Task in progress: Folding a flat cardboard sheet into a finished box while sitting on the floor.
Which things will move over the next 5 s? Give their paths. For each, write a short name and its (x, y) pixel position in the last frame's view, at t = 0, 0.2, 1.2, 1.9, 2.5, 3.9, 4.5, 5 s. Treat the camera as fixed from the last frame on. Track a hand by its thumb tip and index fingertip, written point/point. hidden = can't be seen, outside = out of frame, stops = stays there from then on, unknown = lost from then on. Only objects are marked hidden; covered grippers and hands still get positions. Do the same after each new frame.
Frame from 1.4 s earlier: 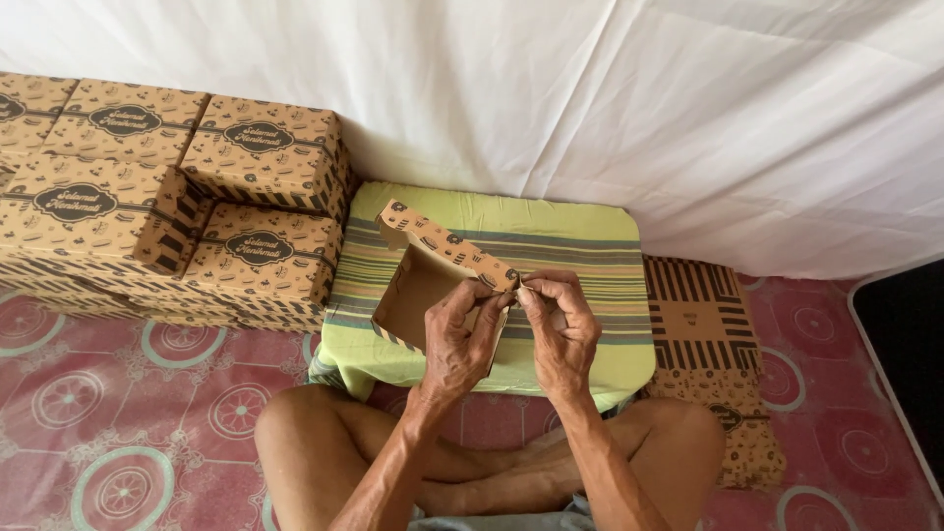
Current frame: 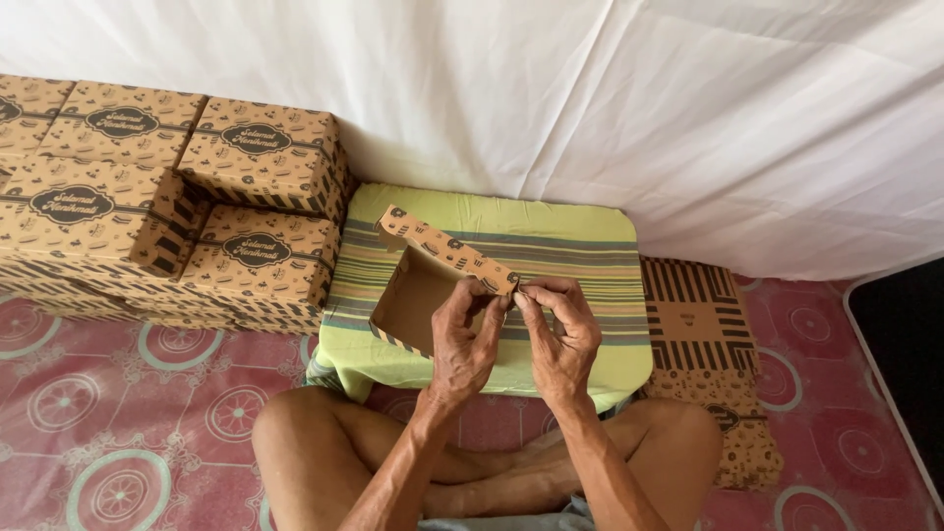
brown printed cardboard box: (438, 291) (439, 287) (440, 291) (446, 275) (446, 267) (495, 274) (500, 266) (504, 269)
left hand: (502, 296)/(496, 302) (506, 293)/(498, 299) (504, 292)/(503, 292) (522, 286)/(526, 276) (520, 275)/(517, 283) (439, 211)/(433, 237) (437, 195)/(441, 216) (451, 204)/(448, 205)
right hand: (520, 295)/(519, 289) (521, 294)/(521, 289) (524, 297)/(521, 290) (530, 307)/(520, 288) (537, 293)/(544, 256) (575, 241)/(564, 216) (587, 226)/(572, 223) (581, 227)/(568, 214)

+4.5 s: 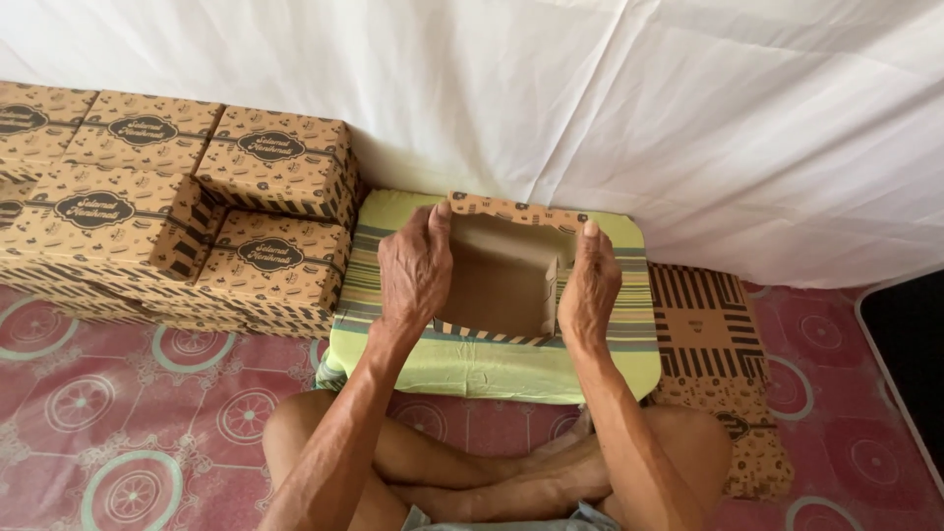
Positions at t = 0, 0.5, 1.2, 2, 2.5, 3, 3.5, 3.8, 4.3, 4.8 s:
brown printed cardboard box: (506, 271) (509, 274) (497, 268) (496, 281) (488, 276) stops
left hand: (444, 202)/(448, 222) (457, 211)/(455, 212) (445, 251)/(424, 225) (432, 275)/(448, 240) (423, 281)/(439, 239) (405, 264)/(409, 226) (435, 282)/(415, 272) (436, 293)/(431, 300) (425, 285)/(417, 296) (438, 284)/(419, 293)
right hand: (591, 232)/(576, 229) (585, 233)/(572, 221) (550, 271)/(568, 254) (560, 285)/(557, 267) (527, 321)/(543, 265) (537, 321)/(527, 287) (540, 330)/(526, 301) (536, 335)/(521, 307) (528, 334)/(517, 308) (528, 330)/(513, 305)

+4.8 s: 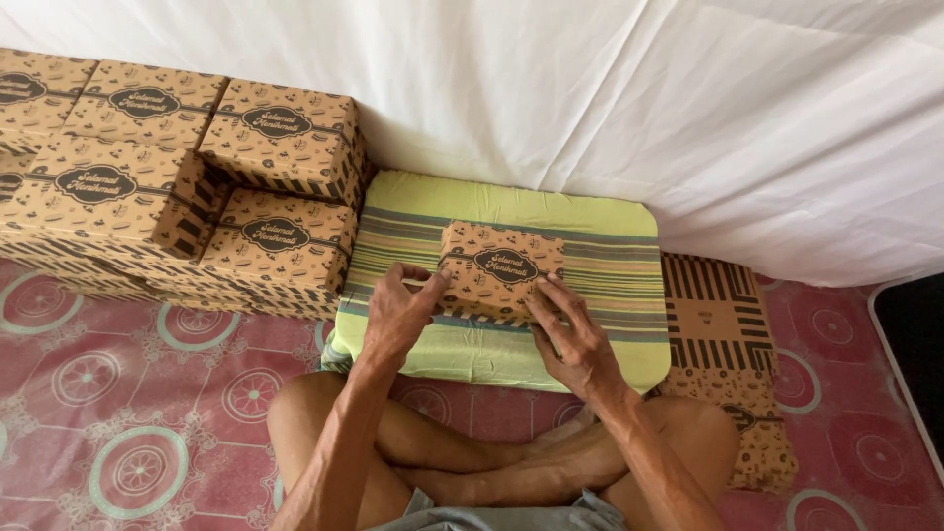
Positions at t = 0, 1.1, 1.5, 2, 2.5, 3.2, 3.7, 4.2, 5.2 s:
left hand: (448, 272)/(427, 280) (441, 280)/(431, 278) (446, 296)/(449, 301) (496, 234)/(486, 216) (500, 236)/(501, 235) (495, 235)/(492, 236) (482, 229)/(481, 234) (468, 287)/(458, 243) (475, 316)/(505, 298)
right hand: (538, 322)/(524, 296) (545, 296)/(550, 268) (553, 266)/(559, 240) (526, 237)/(525, 232) (522, 236)/(524, 238) (523, 236)/(522, 238) (527, 232)/(523, 241) (547, 300)/(559, 264) (536, 321)/(514, 303)

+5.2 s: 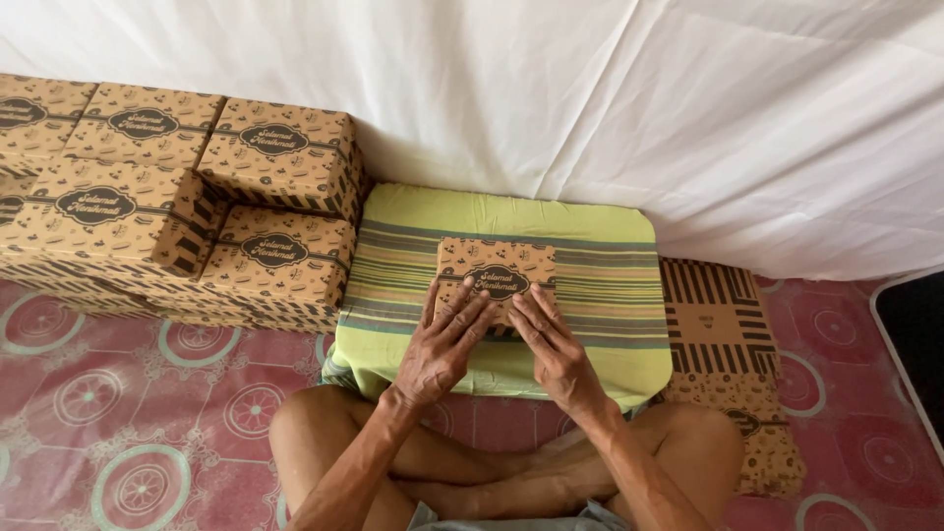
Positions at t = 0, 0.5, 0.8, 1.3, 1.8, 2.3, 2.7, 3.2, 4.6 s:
left hand: (470, 326)/(498, 307) (466, 321)/(487, 303) (489, 323)/(485, 301) (425, 290)/(422, 284) (441, 268)/(434, 297) (485, 237)/(474, 246) (490, 247)/(488, 246) (495, 248)/(496, 249) (450, 331)/(435, 314)
right hand: (531, 329)/(508, 312) (526, 326)/(505, 307) (523, 333)/(503, 313) (562, 287)/(563, 272) (555, 266)/(558, 291) (515, 240)/(517, 253) (511, 246)/(511, 254) (509, 247)/(512, 251) (547, 344)/(548, 318)

